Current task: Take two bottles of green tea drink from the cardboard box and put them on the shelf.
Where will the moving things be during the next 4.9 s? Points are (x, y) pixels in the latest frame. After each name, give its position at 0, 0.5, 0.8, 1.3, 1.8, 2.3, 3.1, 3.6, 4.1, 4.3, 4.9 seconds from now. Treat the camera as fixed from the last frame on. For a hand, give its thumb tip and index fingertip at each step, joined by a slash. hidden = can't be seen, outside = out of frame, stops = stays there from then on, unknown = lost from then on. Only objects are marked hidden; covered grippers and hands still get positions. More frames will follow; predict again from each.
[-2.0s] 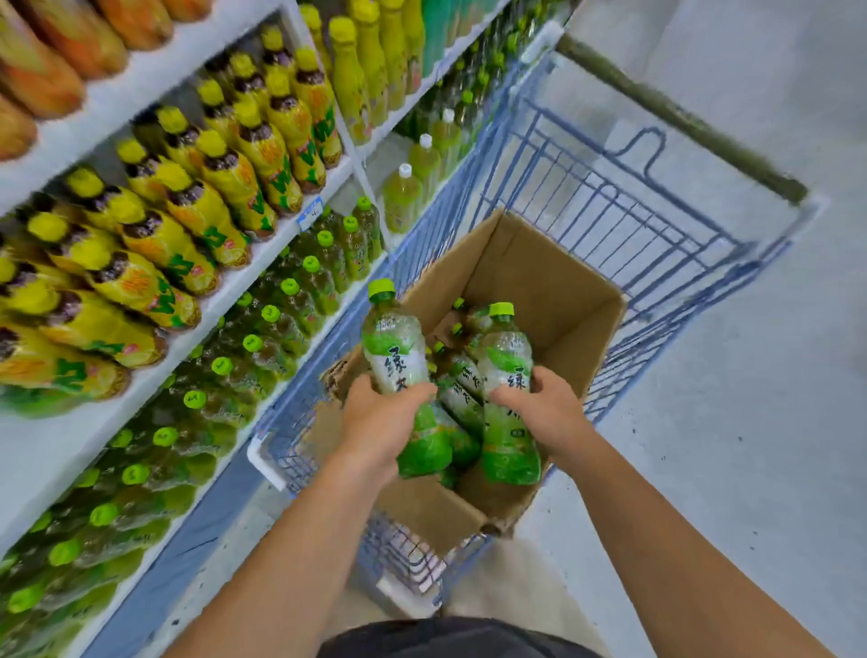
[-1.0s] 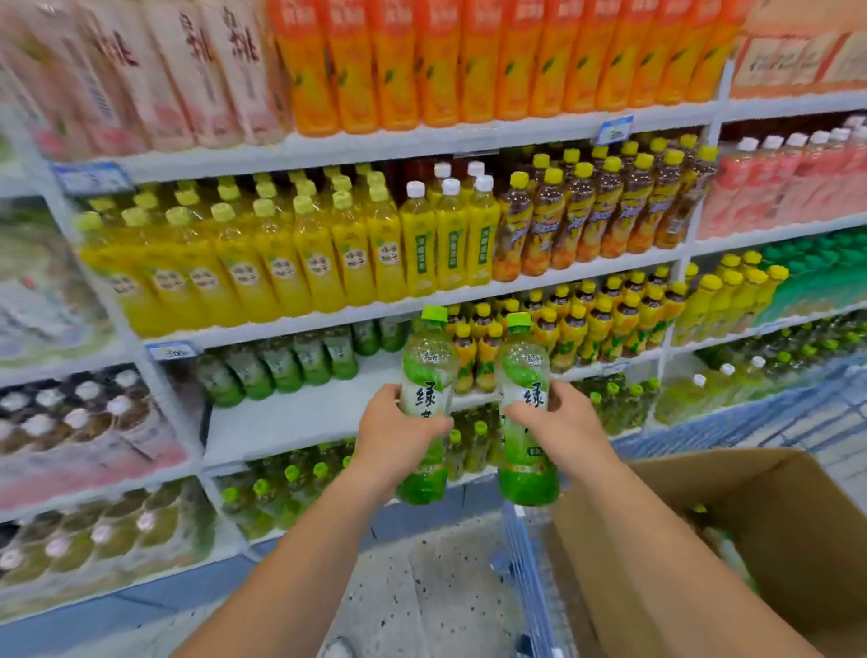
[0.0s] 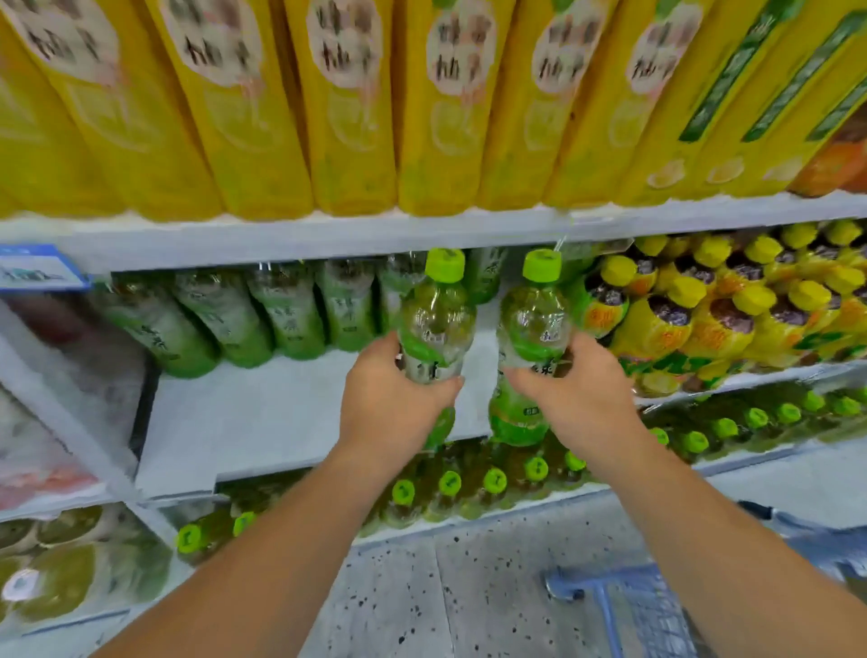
green tea bottle: (433, 346) (454, 334) (450, 329) (462, 306) (468, 284) (459, 275) (459, 278) (458, 290) stops
green tea bottle: (530, 349) (525, 353) (525, 348) (522, 308) (521, 283) (513, 274) (514, 276) (509, 289) stops
left hand: (462, 377)/(436, 356) (475, 359)/(447, 336) (469, 388)/(442, 343) (463, 372)/(450, 355) (465, 343)/(438, 343) (460, 330)/(436, 331) (465, 341)/(454, 333) (457, 364)/(441, 350) (437, 465)/(425, 454) (443, 546)/(422, 513) outside
right hand: (505, 366)/(524, 339) (501, 383)/(519, 356) (498, 402)/(511, 375) (498, 359)/(508, 340) (498, 332)/(509, 324) (495, 320)/(507, 313) (489, 326)/(510, 308) (497, 364)/(497, 350) (538, 478)/(537, 457) (568, 570)/(565, 534) outside

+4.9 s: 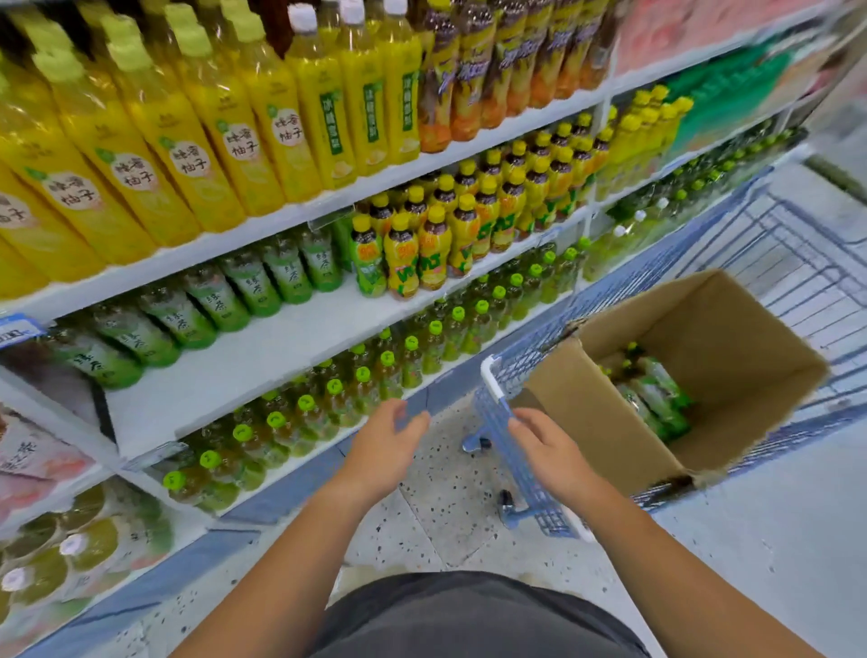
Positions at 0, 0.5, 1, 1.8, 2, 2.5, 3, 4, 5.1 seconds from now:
green tea bottle: hidden hidden hidden (587, 373) (584, 377) (588, 386) (595, 390) (658, 330) (523, 387)
green tea bottle: hidden hidden hidden (588, 411) (609, 413) (623, 422) (619, 422) (707, 367) (654, 332)
left hand: (432, 405)/(412, 391) (630, 415)/(593, 403) (678, 345)/(652, 341) (572, 383)/(563, 382) (575, 389)/(564, 381) (577, 397)/(570, 377) (591, 404)/(577, 383) (680, 340)/(659, 345) (559, 392)/(537, 401)
right hand: (515, 416)/(514, 406) (685, 404)/(668, 397) (720, 380)/(705, 386) (584, 402)/(584, 412) (605, 405)/(605, 411) (604, 406)/(619, 429) (604, 415)/(623, 430) (681, 356)/(682, 366) (628, 362)/(621, 335)

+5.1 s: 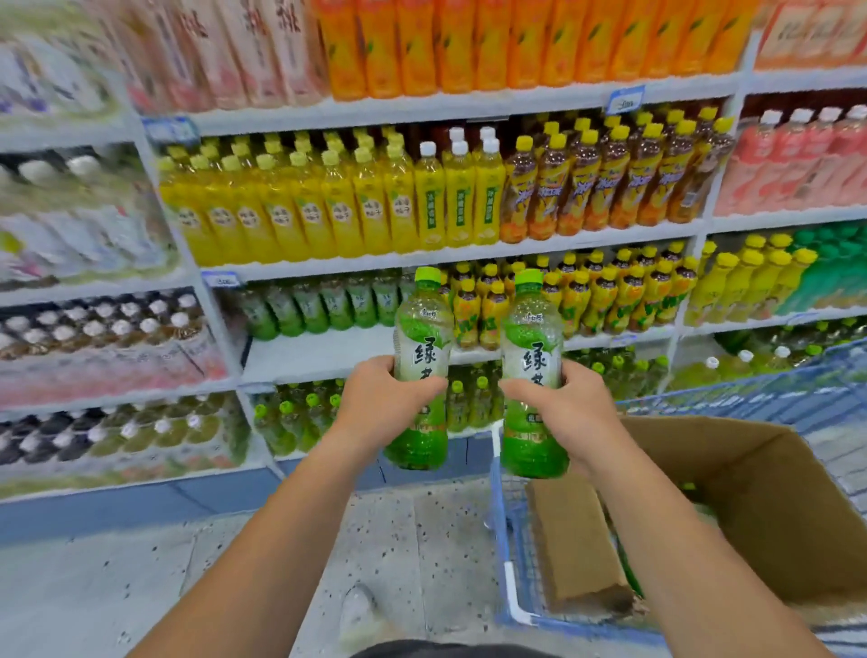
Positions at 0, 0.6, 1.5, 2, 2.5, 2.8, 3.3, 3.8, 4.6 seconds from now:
green tea bottle: (421, 369) (185, 338) (228, 338) (246, 340) (250, 331) (251, 322) stops
green tea bottle: (532, 374) (276, 326) (275, 332) (280, 337) (278, 333) (278, 325) (278, 322) stops
left hand: (443, 382)/(431, 385) (213, 348)/(205, 347) (243, 345)/(234, 334) (258, 350)/(249, 338) (267, 351)/(230, 334) (265, 347)/(243, 335) (265, 341)/(242, 331) (266, 342)/(244, 331) (263, 340)/(250, 337)
right hand: (498, 382)/(516, 372) (257, 339)/(275, 326) (266, 339)/(277, 334) (266, 352)/(277, 336) (275, 357)/(280, 340) (276, 349)/(278, 336) (281, 347)/(280, 336) (281, 342)/(284, 328) (284, 342)/(284, 328)

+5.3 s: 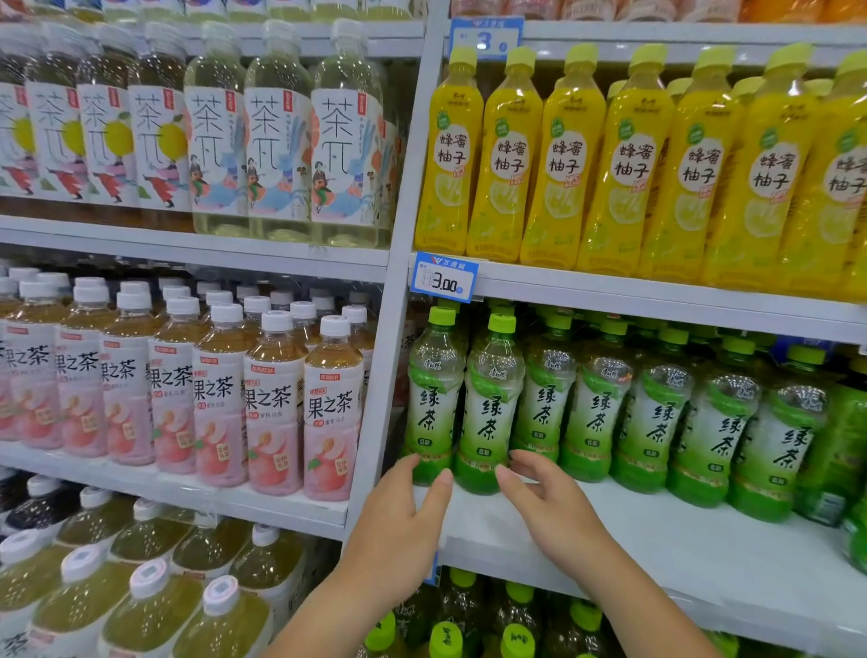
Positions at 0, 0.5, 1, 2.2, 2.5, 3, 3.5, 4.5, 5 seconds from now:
left hand: (448, 464)/(424, 435) (474, 544)/(459, 526) (626, 516)/(565, 569) unknown
right hand: (496, 465)/(505, 444) (543, 545)/(539, 521) (800, 619)/(765, 622) unknown

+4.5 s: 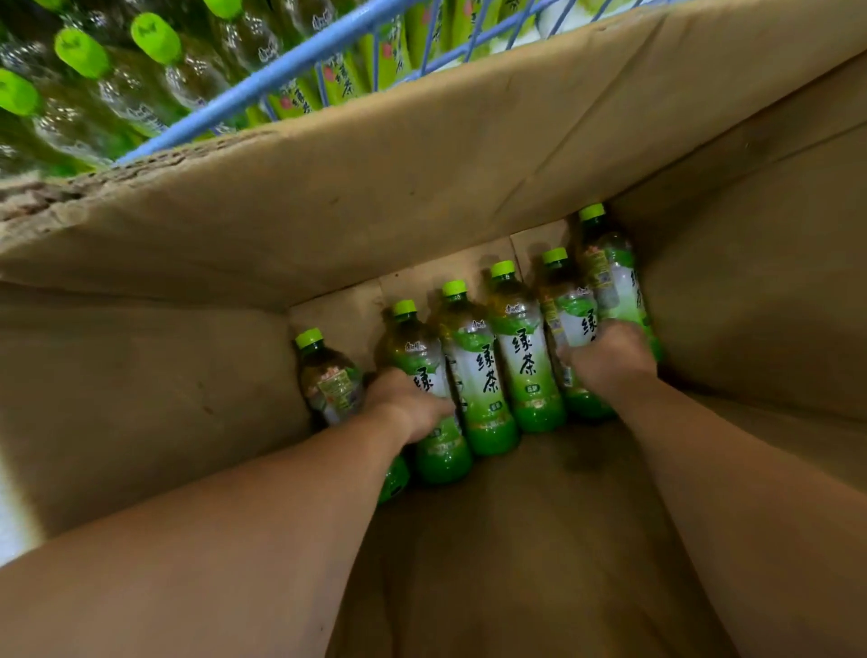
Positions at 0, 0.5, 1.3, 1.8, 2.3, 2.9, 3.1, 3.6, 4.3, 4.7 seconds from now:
green tea bottle: (424, 393) (407, 367) (394, 404) hidden hidden hidden hidden hidden outside outside
green tea bottle: (576, 334) (560, 346) (668, 498) hidden hidden hidden hidden hidden outside outside
left hand: (454, 403)/(418, 403) (447, 362)/(384, 357) (456, 447)/(423, 413) unknown
right hand: (552, 341)/(587, 346) (537, 360)/(588, 338) (562, 480)/(576, 479) unknown

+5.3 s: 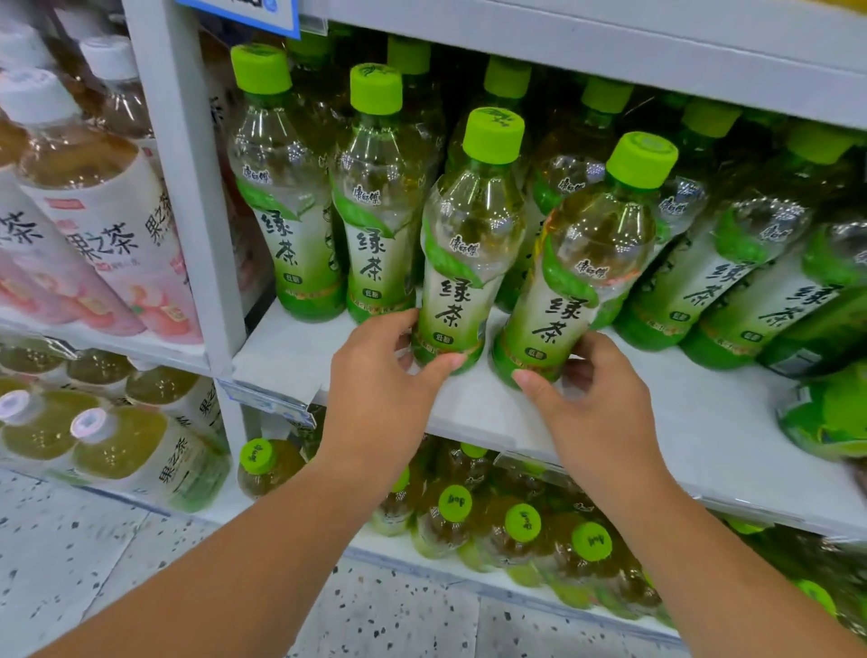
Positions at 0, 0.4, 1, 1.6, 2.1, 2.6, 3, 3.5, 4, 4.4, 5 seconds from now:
green tea bottle: (580, 265) (568, 250) (569, 240) (567, 242) (564, 248) (559, 261) (559, 261) (559, 261) (559, 261) hidden hidden
left hand: (462, 351)/(430, 311) (458, 326)/(425, 326) (469, 320)/(423, 314) (470, 322)/(416, 313) (456, 323)/(417, 320) (414, 392)/(399, 396) outside/(343, 616) unknown
right hand: (516, 370)/(547, 331) (510, 359)/(537, 321) (515, 344)/(537, 319) (519, 351)/(541, 321) (520, 349)/(538, 312) (526, 406)/(539, 386) outside/(634, 597) unknown

